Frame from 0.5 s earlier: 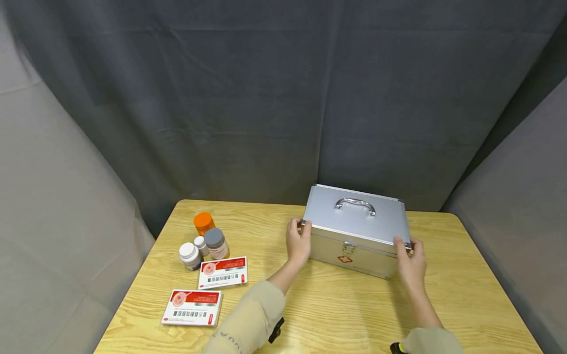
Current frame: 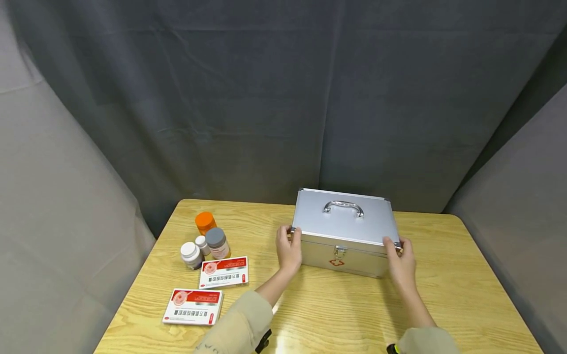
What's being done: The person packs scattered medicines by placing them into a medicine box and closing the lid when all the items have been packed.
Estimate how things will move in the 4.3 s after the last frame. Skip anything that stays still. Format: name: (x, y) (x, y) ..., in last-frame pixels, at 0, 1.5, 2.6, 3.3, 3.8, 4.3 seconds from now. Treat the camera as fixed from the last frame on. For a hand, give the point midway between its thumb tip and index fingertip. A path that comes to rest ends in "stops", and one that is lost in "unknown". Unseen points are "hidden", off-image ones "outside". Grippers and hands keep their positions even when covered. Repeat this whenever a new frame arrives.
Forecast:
silver metal medicine case: (344, 232) (324, 240) stops
left hand: (306, 227) (285, 240) (282, 242) (284, 240) (283, 241) (283, 237)
right hand: (396, 236) (377, 243) (375, 244) (373, 249) (374, 250) (374, 244)

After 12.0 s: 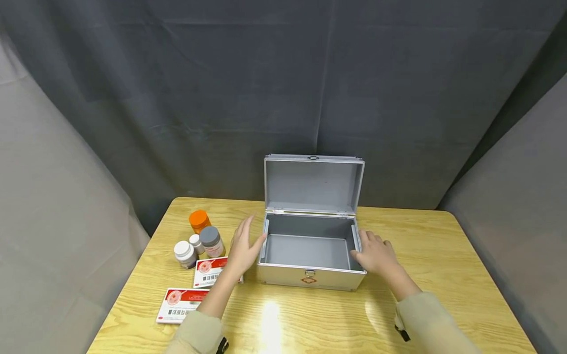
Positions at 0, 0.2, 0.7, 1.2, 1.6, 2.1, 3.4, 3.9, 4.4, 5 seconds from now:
red and white medicine carton: (186, 306) (186, 306) (186, 306) (186, 306) (186, 306) (188, 306) (187, 306) (188, 302) (197, 288) (212, 268)
left hand: (269, 222) (263, 234) (236, 263) (219, 286) (216, 302) (216, 304) (209, 303) (209, 298) (219, 283) (235, 264)

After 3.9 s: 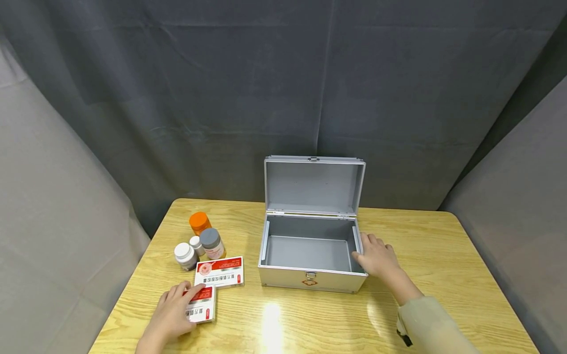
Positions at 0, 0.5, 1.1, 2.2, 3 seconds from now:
red and white medicine carton: (188, 305) (197, 290) (212, 270) (274, 230) (302, 228)
left hand: (210, 300) (219, 285) (236, 265) (293, 229) (320, 227)

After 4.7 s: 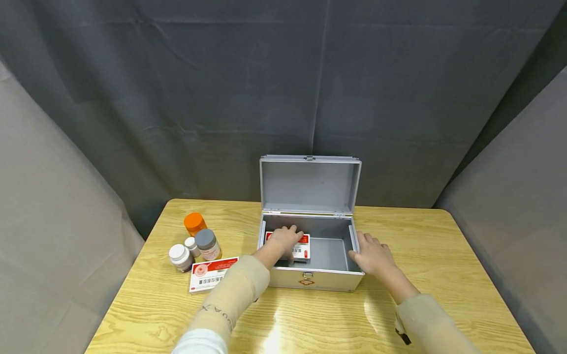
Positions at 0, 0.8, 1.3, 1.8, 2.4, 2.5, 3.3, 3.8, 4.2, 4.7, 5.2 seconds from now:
left hand: (306, 246) (304, 249) (303, 250) (304, 249) (309, 247) (312, 245) (327, 245) (319, 246) (309, 247) (293, 246) (275, 244)

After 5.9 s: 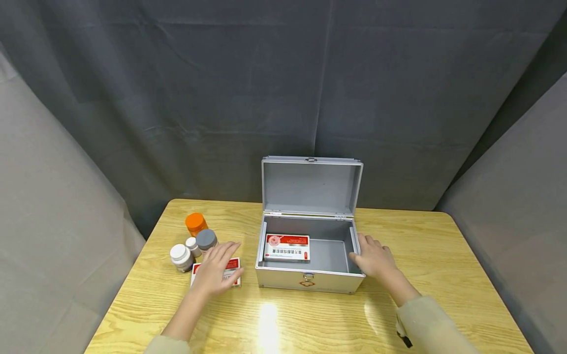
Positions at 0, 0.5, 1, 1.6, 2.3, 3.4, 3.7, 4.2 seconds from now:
left hand: (251, 254) (244, 264) (243, 271) (240, 272) (243, 273) (242, 269) (243, 266) (244, 261)

